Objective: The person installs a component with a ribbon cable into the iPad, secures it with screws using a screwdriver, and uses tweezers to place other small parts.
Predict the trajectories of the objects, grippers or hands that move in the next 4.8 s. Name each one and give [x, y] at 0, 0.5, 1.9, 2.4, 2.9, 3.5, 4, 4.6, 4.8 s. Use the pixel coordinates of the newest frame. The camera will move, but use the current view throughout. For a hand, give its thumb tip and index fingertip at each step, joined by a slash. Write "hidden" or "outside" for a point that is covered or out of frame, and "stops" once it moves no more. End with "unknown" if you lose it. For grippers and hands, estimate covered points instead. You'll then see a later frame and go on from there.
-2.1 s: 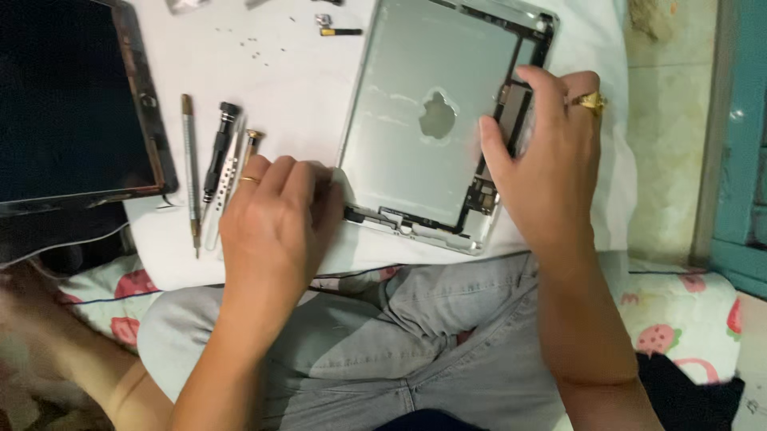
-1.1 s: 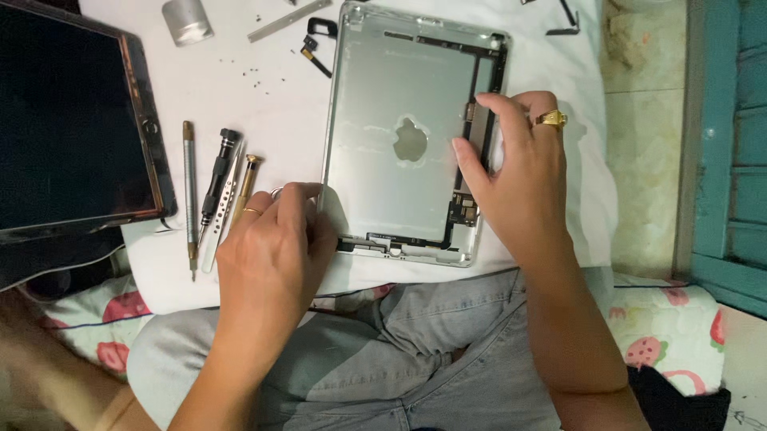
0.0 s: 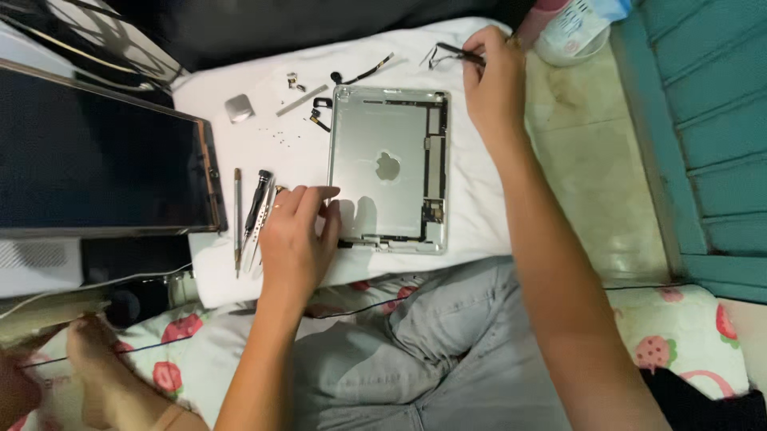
black component with ribbon cable: [455, 53] [393, 151] [390, 199] [402, 211] [400, 200] [384, 210] [384, 225] [384, 218] [381, 217]
left hand: [329, 204]/[332, 197] [357, 135]/[367, 137] [384, 214]/[381, 188] [369, 200]/[398, 187] [358, 201]/[355, 196] [379, 216]/[383, 199] [375, 227]/[378, 219] [387, 229]/[385, 205] [386, 227]/[384, 199]
right hand: [469, 61]/[467, 49] [418, 152]/[406, 141] [426, 188]/[437, 195] [420, 211]/[411, 213] [413, 223]/[430, 204] [402, 237]/[410, 221] [404, 249]/[403, 234] [410, 230]/[413, 209] [408, 228]/[404, 205]

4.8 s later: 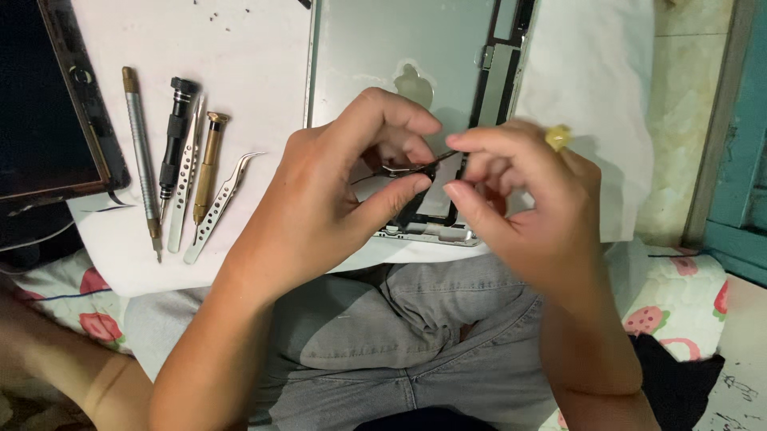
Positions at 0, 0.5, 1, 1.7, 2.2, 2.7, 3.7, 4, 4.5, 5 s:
black component with ribbon cable: [424, 170] [438, 177] [437, 180] [433, 184] [443, 173] [447, 204] [449, 225] [448, 224] [440, 221] [437, 222]
left hand: [425, 181]/[430, 134] [428, 194]/[451, 131] [421, 181]/[443, 125] [424, 194]/[450, 113] [448, 185]/[463, 121] [355, 197]/[359, 185] [378, 223]/[393, 202] [381, 220]/[386, 200] [370, 217]/[410, 199] [379, 219]/[409, 204]
right hand: [451, 176]/[454, 142] [460, 159]/[457, 162] [456, 199]/[452, 220] [458, 175]/[449, 172] [454, 179]/[462, 140] [461, 212]/[459, 190] [479, 222]/[490, 210] [475, 219]/[483, 206] [457, 217]/[457, 202] [452, 232]/[455, 204]

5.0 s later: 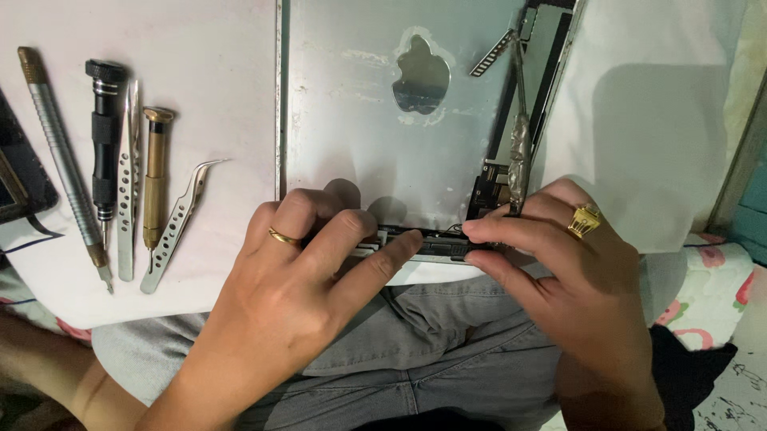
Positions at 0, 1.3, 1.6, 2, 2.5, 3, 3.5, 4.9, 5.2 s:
black component with ribbon cable: [447, 245] [451, 247] [452, 247] [452, 246] [450, 249] [450, 249] [450, 249] [463, 246] [457, 247]
left hand: [374, 242]/[413, 225] [375, 236]/[405, 229] [381, 236]/[406, 228] [394, 244]/[410, 223] [396, 247]/[412, 228] [409, 255]/[402, 222] [404, 252]/[404, 221] [404, 247]/[414, 228] [408, 247]/[398, 244]
right hand: [464, 252]/[469, 221] [470, 256]/[481, 214] [475, 252]/[484, 210] [479, 247]/[487, 213] [474, 259]/[480, 209] [481, 254]/[482, 210] [470, 279]/[481, 211] [494, 244]/[499, 203] [489, 245]/[497, 197]

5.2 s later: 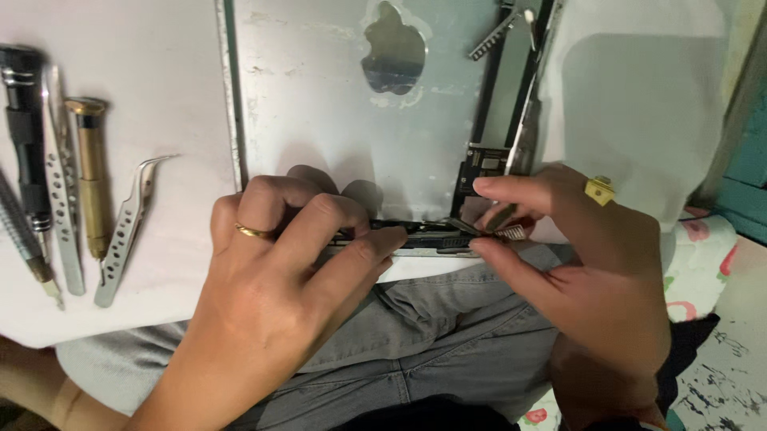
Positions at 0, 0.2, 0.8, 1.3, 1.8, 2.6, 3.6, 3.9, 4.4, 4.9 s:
black component with ribbon cable: [441, 239] [436, 240] [440, 240] [442, 233] [442, 235] [439, 235] [439, 233] [439, 236] [432, 235] [425, 230]
left hand: [389, 241]/[377, 240] [383, 241]/[380, 223] [367, 243]/[388, 236] [384, 236]/[373, 237] [381, 236]/[402, 223] [374, 238]/[386, 232] [381, 234]/[365, 241] [361, 227]/[361, 244] [344, 227]/[345, 253] [340, 225]/[351, 250]
right hand: [476, 235]/[483, 184] [468, 239]/[473, 188] [469, 263]/[476, 224] [454, 243]/[450, 222] [449, 254]/[458, 222] [432, 260]/[447, 219] [426, 215]/[449, 221] [428, 211]/[448, 226] [427, 215]/[443, 229] [439, 215]/[431, 214]

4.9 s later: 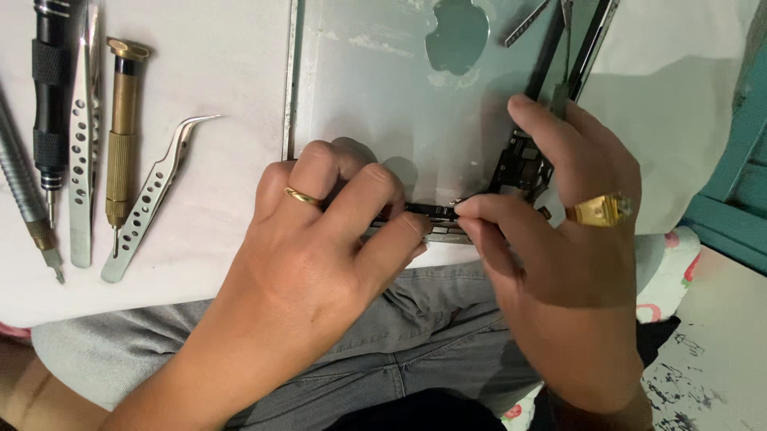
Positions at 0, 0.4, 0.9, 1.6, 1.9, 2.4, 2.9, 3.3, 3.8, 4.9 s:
black component with ribbon cable: [461, 218] [467, 217] [466, 216] [474, 217] [473, 223] [477, 222] [477, 227] [473, 225] [474, 218] [470, 218]
straight perforated steel tweezers: [84, 136] [84, 136] [84, 136] [84, 136] [86, 106] [21, 147] [103, 418] [156, 366] [377, 315] [375, 299]
black precision screwdriver: [50, 89] [50, 89] [50, 89] [50, 89] [50, 89] outside outside stops
left hand: [376, 208]/[392, 233] [388, 206]/[397, 228] [381, 205]/[405, 222] [21, 205]/[26, 197] [56, 178]/[51, 174] [20, 239]/outside outside/[115, 395] [210, 352]/[124, 361] [417, 307]/[386, 313] [411, 292]/[400, 298]
right hand: [469, 205]/[464, 203] [475, 216]/[497, 171] [474, 218]/[502, 162] [458, 228]/[466, 208] [452, 229]/[473, 213] [463, 210]/[479, 211] [468, 205]/[487, 211] [460, 213]/[484, 215] [461, 208]/[476, 206] [455, 211]/[476, 206]

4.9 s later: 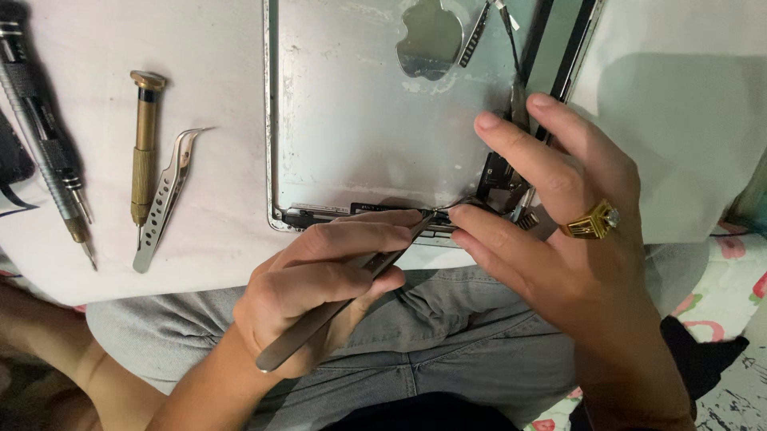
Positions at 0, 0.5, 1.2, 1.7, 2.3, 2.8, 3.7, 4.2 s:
straight perforated steel tweezers: [350, 291] [352, 292] [350, 285] [351, 317] [365, 322] [371, 323] [386, 320] [388, 319]
left hand: [388, 286]/[375, 291] [391, 286]/[380, 292] [389, 286]/[377, 287] [398, 298]/[378, 303] [396, 296]/[364, 313] [398, 297]/[371, 314] [417, 293]/[379, 322] [421, 291]/[377, 324]

